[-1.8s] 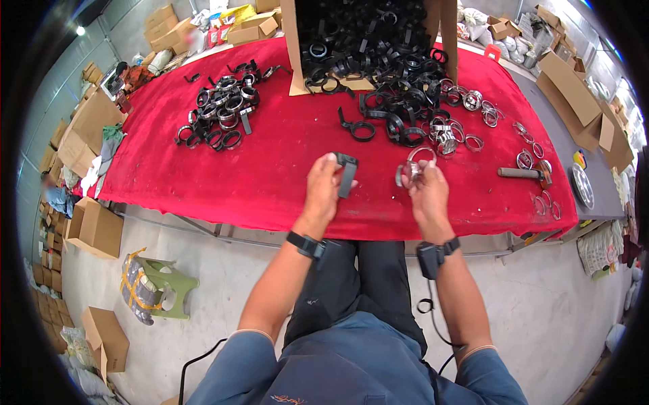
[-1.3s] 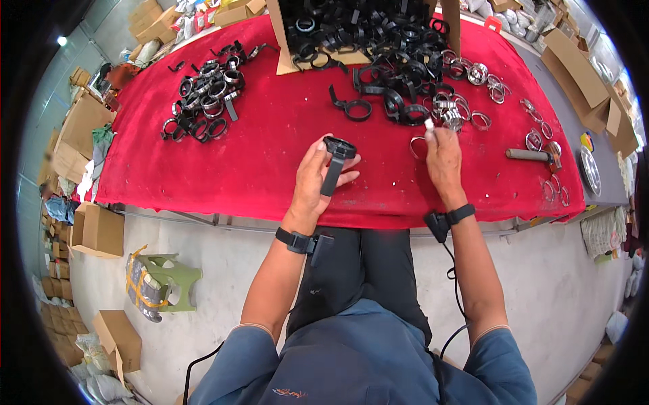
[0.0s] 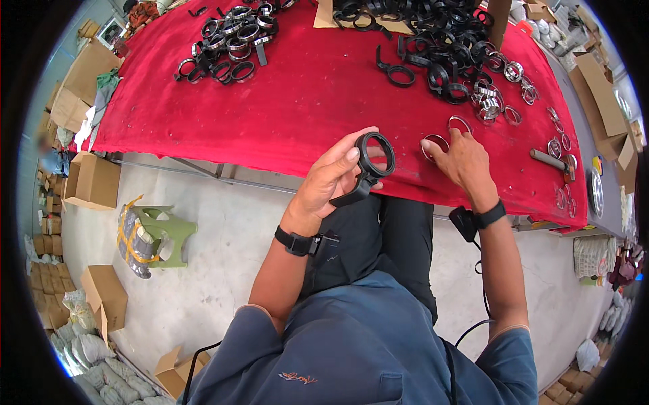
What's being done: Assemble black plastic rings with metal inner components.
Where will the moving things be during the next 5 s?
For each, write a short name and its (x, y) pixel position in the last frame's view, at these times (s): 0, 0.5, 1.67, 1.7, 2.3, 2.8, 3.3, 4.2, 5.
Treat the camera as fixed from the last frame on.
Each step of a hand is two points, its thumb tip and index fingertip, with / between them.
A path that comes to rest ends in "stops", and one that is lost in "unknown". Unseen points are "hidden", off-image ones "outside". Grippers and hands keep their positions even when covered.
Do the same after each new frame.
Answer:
black plastic ring with handle: (373, 159) (367, 165) (411, 178) (410, 178) (413, 186) (411, 195) (428, 201) (435, 194) (233, 22)
shiny metal ring: (435, 148) (448, 157) (439, 183) (438, 183) (426, 187) (421, 197) (433, 201) (437, 192) (233, 22)
left hand: (356, 147)/(374, 130) (345, 156)/(365, 131) (406, 210)/(406, 139) (405, 210)/(405, 139) (406, 220)/(416, 155) (398, 220)/(422, 165) (417, 233)/(430, 171) (429, 177)/(413, 189) (224, 24)/(239, 31)
right hand: (427, 142)/(454, 135) (478, 166)/(446, 123) (435, 218)/(453, 155) (433, 218)/(452, 155) (411, 220)/(433, 167) (406, 225)/(431, 172) (470, 161)/(438, 180) (476, 154)/(450, 183) (484, 196)/(461, 204)

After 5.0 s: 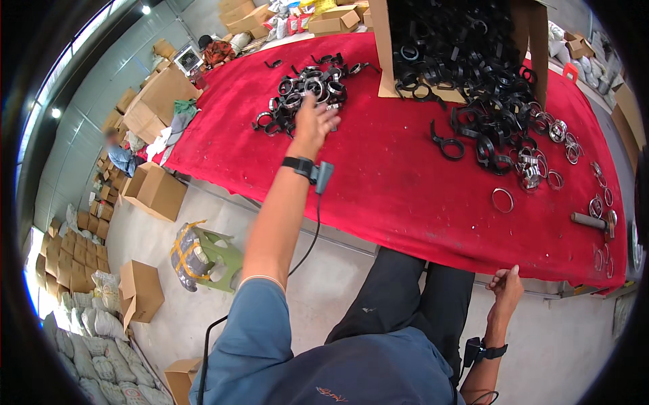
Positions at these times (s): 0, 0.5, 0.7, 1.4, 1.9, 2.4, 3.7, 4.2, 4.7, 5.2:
shiny metal ring: (502, 199) (502, 199) (502, 199) (502, 199) (502, 199) (502, 199) (497, 226) (509, 247) (495, 274) (490, 263)
black plastic ring with handle: (450, 148) (461, 149) (459, 148) (492, 235) (471, 249) (455, 246) (435, 244) (434, 243) (433, 251) (436, 252)
left hand: (306, 91)/(318, 97) (458, 159)/(451, 136) (460, 163)/(454, 151) (477, 209)/(480, 225) (456, 236)/(457, 216) (447, 266)/(468, 228) (428, 250)/(440, 218) (425, 251)/(435, 216) (424, 265)/(439, 226) (435, 270)/(444, 226)
right hand: (520, 266)/(499, 274) (531, 262)/(514, 272) (525, 271)/(507, 281) (472, 255)/(509, 219) (457, 264)/(457, 255) (476, 247)/(464, 249) (489, 235)/(508, 203) (536, 254)/(508, 214) (521, 296)/(512, 248) (522, 261)/(501, 226)

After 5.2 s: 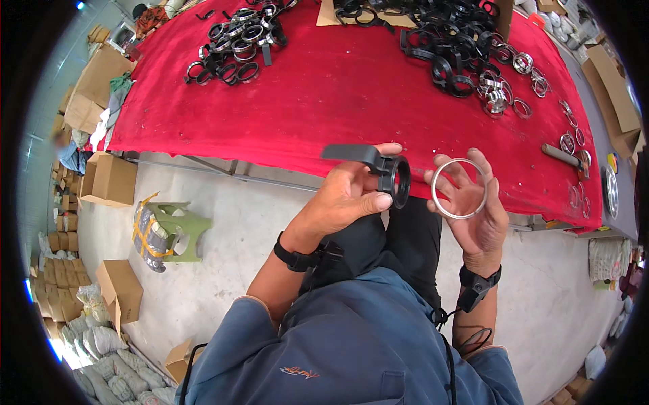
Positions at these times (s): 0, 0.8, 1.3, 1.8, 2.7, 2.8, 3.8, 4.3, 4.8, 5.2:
shiny metal ring: (458, 188) (469, 198) (435, 193) (418, 200) (423, 180) (423, 179) (432, 187) (425, 183) (225, 8) hidden
black plastic ring with handle: (391, 178) (396, 182) (405, 190) (409, 197) (416, 177) (416, 176) (427, 186) (424, 178) (225, 8) hidden
left hand: (393, 201)/(396, 147) (404, 208)/(396, 146) (405, 210)/(404, 160) (409, 229)/(413, 166) (415, 212)/(417, 177) (415, 210)/(416, 183) (412, 159)/(402, 186) (416, 176)/(410, 169) (240, 15)/(251, 23) (433, 79)/(433, 55)
right hand: (499, 185)/(467, 145) (504, 188)/(468, 155) (428, 221)/(451, 162) (407, 232)/(426, 171) (412, 204)/(441, 162) (415, 201)/(442, 161) (479, 155)/(449, 185) (474, 153)/(443, 169) (487, 181)/(457, 188) (492, 135)/(499, 138)

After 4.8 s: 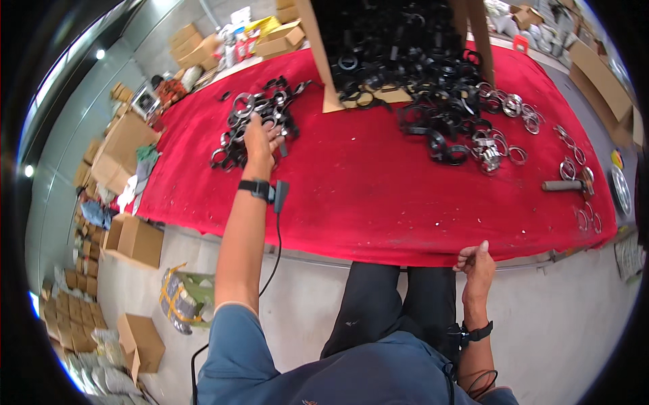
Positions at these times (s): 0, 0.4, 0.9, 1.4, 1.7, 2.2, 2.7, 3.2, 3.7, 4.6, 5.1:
black plastic ring with handle: (455, 155) (455, 155) (448, 155) (396, 206) (384, 202) (374, 183) stops
shiny metal ring: hidden hidden hidden hidden (488, 171) (479, 174) (445, 205) (473, 200) (463, 203) (426, 209) (452, 199)
shiny metal ring: hidden hidden hidden hidden hidden (477, 177) (441, 201) (424, 181) (440, 182) (425, 203) (435, 203)
left hand: (258, 112)/(268, 117) (433, 154)/(430, 131) (444, 153)/(440, 146) (398, 185)/(389, 200) (381, 182)/(382, 198) (365, 165)/(356, 167) (439, 228)/(441, 215) (423, 201)/(418, 196) (439, 201)/(433, 195) (418, 202)/(417, 208) (429, 195)/(440, 199)
right hand: (490, 242)/(464, 254) (493, 195)/(501, 195) (490, 172)/(506, 155) (492, 186)/(501, 176) (482, 184)/(494, 156) (491, 179)/(484, 160) (456, 209)/(445, 187) (465, 205)/(474, 187) (456, 201)/(458, 191) (439, 200)/(440, 204) (437, 218)/(442, 205)

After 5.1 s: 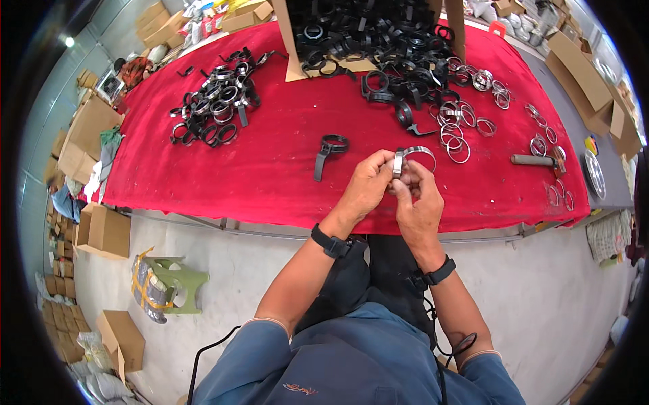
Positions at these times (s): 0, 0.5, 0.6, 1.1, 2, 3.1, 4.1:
black plastic ring with handle: (333, 146) (333, 146) (333, 146) (333, 146) (372, 148) (402, 219) (402, 243)
shiny metal ring: (416, 162) (424, 162) (427, 161) (462, 184) (453, 201) (462, 214) (440, 236)
shiny metal ring: (399, 165) (413, 168) (420, 166) (411, 158) (394, 142) stops
left hand: (392, 157)/(403, 162) (411, 170)/(414, 172) (418, 172)/(418, 177) (419, 141)/(411, 130) (372, 161)/(372, 125) (392, 230)/(404, 190) (397, 247)/(408, 213)
right hand: (400, 180)/(406, 167) (421, 166)/(433, 148) (425, 168)/(432, 151) (486, 180)/(468, 164) (484, 197)/(456, 175) (491, 210)/(465, 192) (459, 249)/(447, 193)

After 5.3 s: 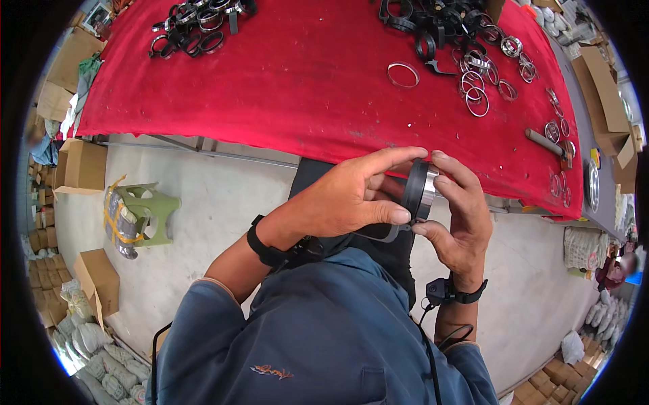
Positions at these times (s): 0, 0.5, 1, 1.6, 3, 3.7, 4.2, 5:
black plastic ring with handle: (415, 191) (415, 194) (430, 206) (432, 198) hidden hidden hidden hidden
shiny metal ring: (428, 192) (426, 197) (438, 209) (434, 194) hidden hidden hidden hidden
black plastic ring with handle: (426, 48) (426, 48) (426, 48) (426, 48) (426, 48) (432, 42) (385, 66) (293, 125)
left hand: (409, 222)/(421, 150) (405, 229)/(419, 154) (412, 235)/(437, 174) (427, 168)/(408, 186) (313, 43)/(304, 34) (399, 72)/(383, 43) (387, 74)/(384, 34) (272, 130)/(298, 96)
right hand: (411, 231)/(434, 177) (408, 237)/(432, 183) (477, 179)/(440, 180) (475, 167)/(444, 187) (472, 146)/(453, 153) (430, 47)/(443, 37) (404, 69)/(386, 61) (406, 74)/(397, 65)

